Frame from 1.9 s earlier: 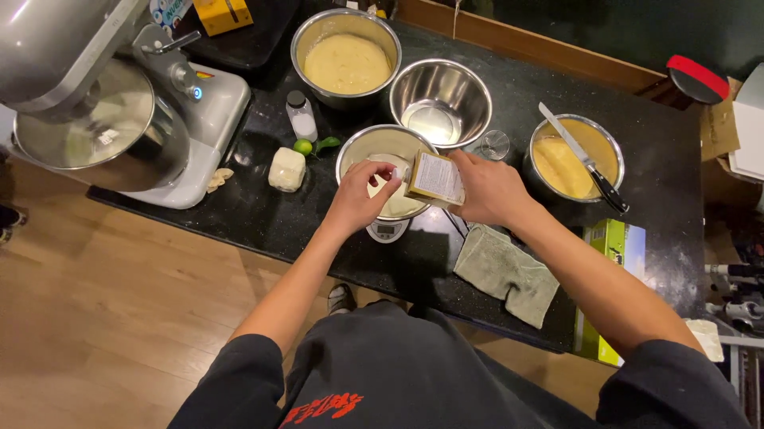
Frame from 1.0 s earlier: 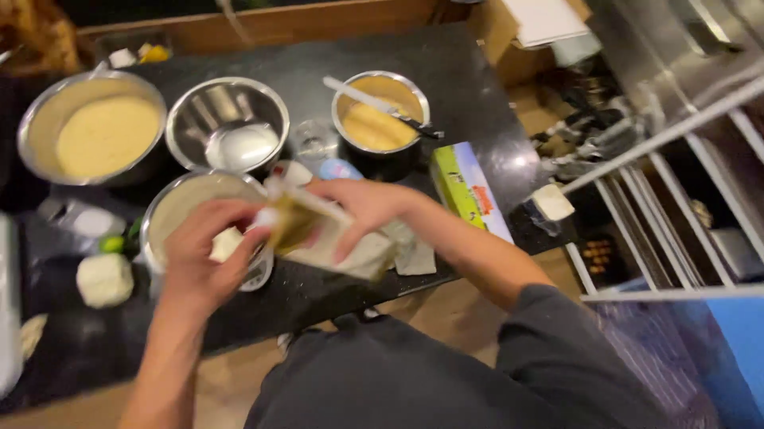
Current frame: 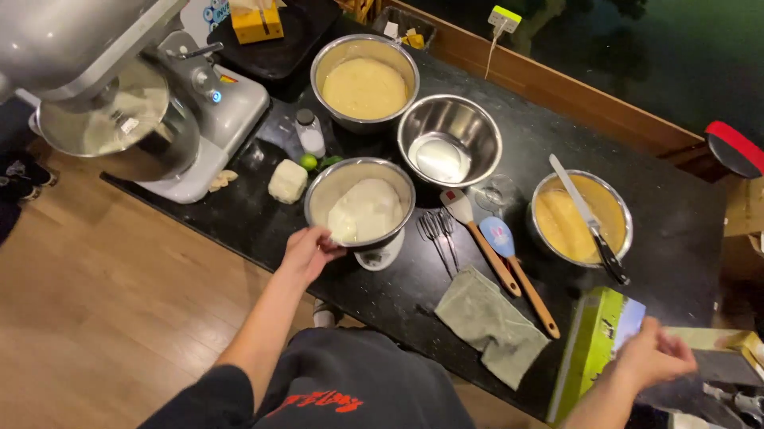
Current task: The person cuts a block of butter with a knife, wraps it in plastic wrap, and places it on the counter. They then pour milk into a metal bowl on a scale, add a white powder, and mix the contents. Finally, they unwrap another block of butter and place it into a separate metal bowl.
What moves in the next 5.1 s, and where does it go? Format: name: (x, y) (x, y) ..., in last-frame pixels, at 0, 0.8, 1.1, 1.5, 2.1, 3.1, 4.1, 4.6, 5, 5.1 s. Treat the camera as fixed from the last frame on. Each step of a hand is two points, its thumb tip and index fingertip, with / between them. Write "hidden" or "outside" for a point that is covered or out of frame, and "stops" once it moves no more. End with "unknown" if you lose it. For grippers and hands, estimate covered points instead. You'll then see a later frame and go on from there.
metal bowl of milk and white chunks: (359, 203) (359, 180) (378, 171) (385, 177) (413, 165) (404, 154) stops
small clear bottle of white powder: (310, 135) (310, 135) (310, 135) (312, 135) (311, 134) (392, 205) (421, 179) (437, 171) (430, 171) (431, 172)
black bottle cap: (304, 117) (304, 117) (304, 117) (307, 119) (303, 119) (372, 184) (388, 151) (393, 167) (400, 161) (402, 161)
left hand: (330, 232)/(323, 235) (313, 181)/(309, 184) (302, 157)/(296, 159) (311, 140)/(304, 109) (313, 129)/(299, 112) (378, 166)/(358, 188) (388, 137)/(386, 168) (391, 175)/(390, 154) (400, 174)/(391, 134) (400, 174)/(391, 132)
right hand: (654, 321)/(677, 343) (397, 207)/(401, 212) (406, 195)/(408, 201) (412, 194)/(425, 200) (436, 192)/(438, 201) (379, 218)/(394, 197) (424, 198)/(433, 169) (433, 185)/(450, 163) (444, 182)/(441, 152) (447, 181)/(441, 150)

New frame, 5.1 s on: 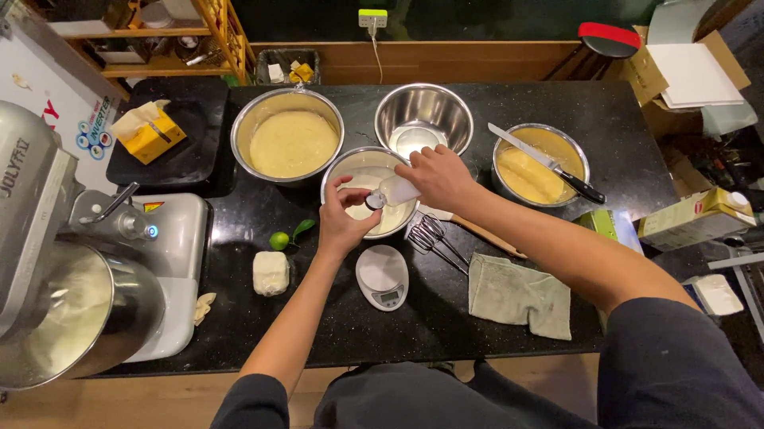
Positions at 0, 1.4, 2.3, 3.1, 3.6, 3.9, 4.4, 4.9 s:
small clear bottle of white powder: (399, 191) (395, 182) (398, 185) (396, 182) (402, 180) (410, 178) (417, 190) (396, 193)
black bottle cap: (375, 200) (370, 197) (372, 196) (371, 199) (370, 198) (364, 193) (356, 180) (367, 187)
left hand: (379, 212)/(349, 179) (379, 206)/(343, 186) (382, 205)/(347, 189) (381, 208)/(346, 191) (380, 207)/(346, 190) (366, 203)/(361, 171) (366, 186)/(356, 177) (366, 187)/(362, 180)
right hand: (420, 193)/(401, 170) (420, 174)/(401, 161) (421, 184)/(404, 164) (420, 176)/(404, 163) (424, 180)/(409, 162) (432, 186)/(421, 164) (430, 208)/(426, 180) (412, 209)/(407, 184)

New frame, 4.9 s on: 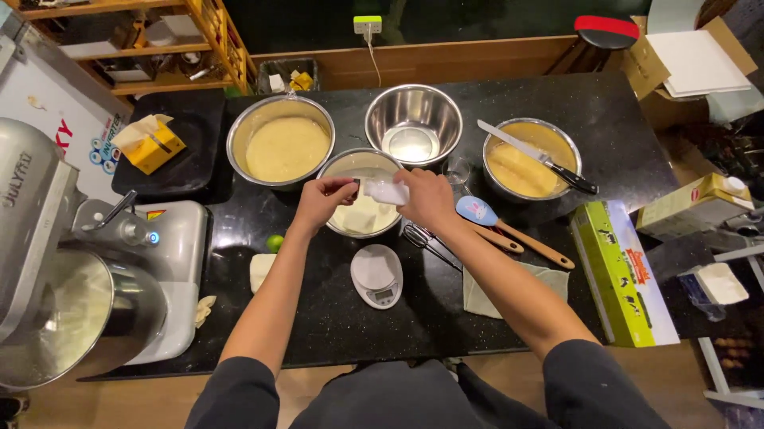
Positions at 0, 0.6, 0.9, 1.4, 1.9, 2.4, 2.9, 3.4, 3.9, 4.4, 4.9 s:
metal bowl of milk and white chunks: (362, 193) (362, 193) (362, 193) (362, 193) (362, 193) (362, 193) (362, 193) (365, 195) (378, 165) (411, 114) (420, 123)
small clear bottle of white powder: (387, 192) (373, 195) (376, 198) (377, 192) (377, 203) (248, 216) (203, 271) stops
black bottle cap: (356, 187) (349, 196) (353, 195) (358, 181) (299, 208) (239, 236) (179, 264) stops
empty metal bowl: (413, 125) (413, 125) (413, 125) (413, 125) (413, 125) (413, 125) (413, 125) (421, 128) (470, 72) (467, 224) (380, 246)
left hand: (356, 188)/(353, 180) (352, 187)/(351, 194) (358, 206)/(354, 180) (349, 210)/(363, 165) (361, 185)/(360, 190) (219, 247)/(225, 237) (228, 327)/(231, 329) (346, 224)/(325, 225) (364, 189)/(337, 184) (394, 139)/(374, 128) (329, 190)/(328, 185)
right hand: (403, 207)/(397, 183) (391, 205)/(381, 182) (391, 211)/(385, 187) (383, 215)/(386, 192) (385, 223)/(394, 198) (221, 233)/(252, 214) (222, 265)/(231, 236) (436, 158)/(448, 167) (510, 120)/(511, 120) (505, 280)/(506, 280) (421, 276)/(427, 278)

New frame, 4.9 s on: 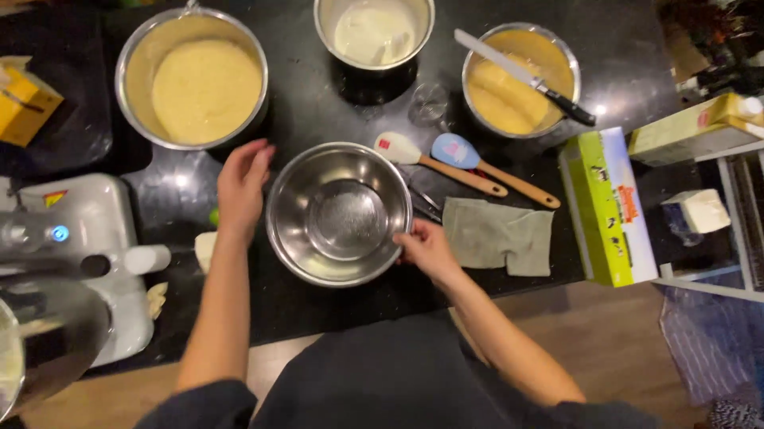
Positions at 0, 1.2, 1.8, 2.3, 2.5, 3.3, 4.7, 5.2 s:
gray-green cloth: (498, 236) (498, 236) (498, 236) (496, 249) (467, 245) (343, 308) (329, 100) (329, 100)
left hand: (264, 151)/(262, 141) (322, 328)/(336, 323) (438, 301)/(433, 289) (458, 310)/(453, 286) (419, 331)/(411, 312) (282, 349)/(275, 335) (339, 275)/(332, 275) (484, 306)/(477, 294)
right hand: (390, 236)/(397, 237) (364, 297)/(362, 277) (522, 248)/(547, 242) (533, 257)/(545, 255) (459, 277)/(466, 252) (367, 324)/(346, 319) (583, 240)/(625, 207) unknown

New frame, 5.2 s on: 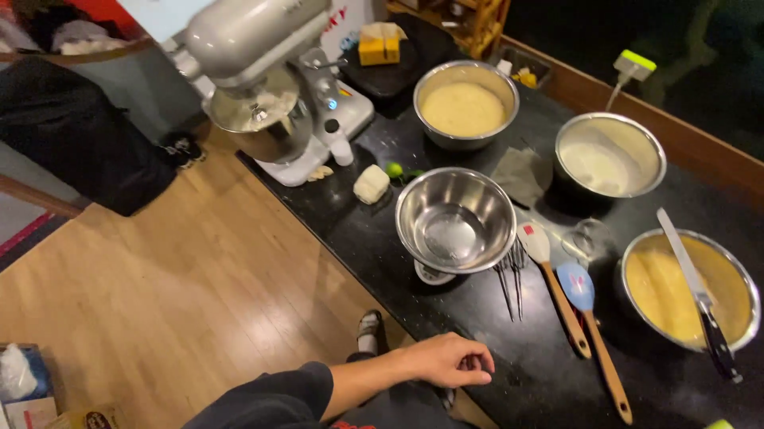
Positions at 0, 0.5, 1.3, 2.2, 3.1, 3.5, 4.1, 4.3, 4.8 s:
long green box with cow pictures: hidden hidden (521, 393) (529, 368) (557, 396) stops
butter block in clear plastic wrap: (371, 185) (371, 185) (371, 185) (371, 185) (371, 185) (371, 185) (379, 181) (370, 190) (374, 223)
left hand: (487, 380)/(489, 372) (476, 361)/(481, 348) (490, 413)/(547, 368) (530, 418)/(529, 351) (526, 421)/(534, 356) (456, 375)/(463, 321) (384, 200)/(379, 170) (374, 204)/(371, 181) (372, 207)/(373, 218)

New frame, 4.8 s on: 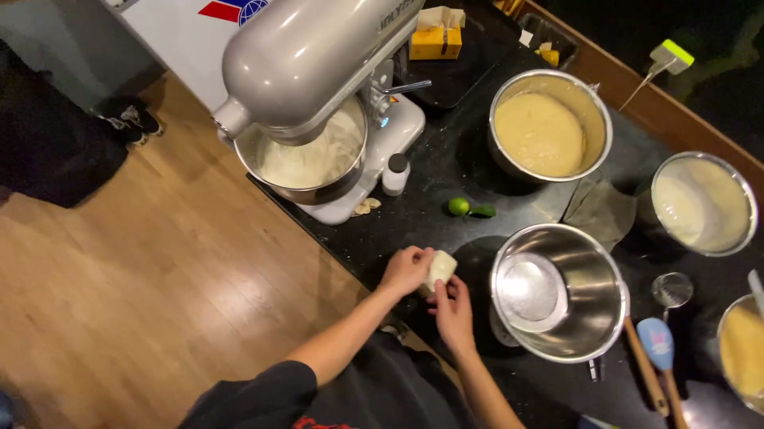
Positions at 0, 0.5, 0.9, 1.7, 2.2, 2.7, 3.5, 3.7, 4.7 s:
left hand: (435, 252)/(428, 258) (434, 254)/(431, 262) (430, 258)/(427, 264) (399, 237)/(397, 240) (318, 249)/(315, 252) (292, 248)/(290, 252) (287, 257)/(286, 260) stops
right hand: (437, 281)/(449, 276) (423, 287)/(445, 272) (412, 287)/(456, 256) (421, 277)/(454, 245) (398, 100)/(396, 113) (379, 112)/(394, 107) stops

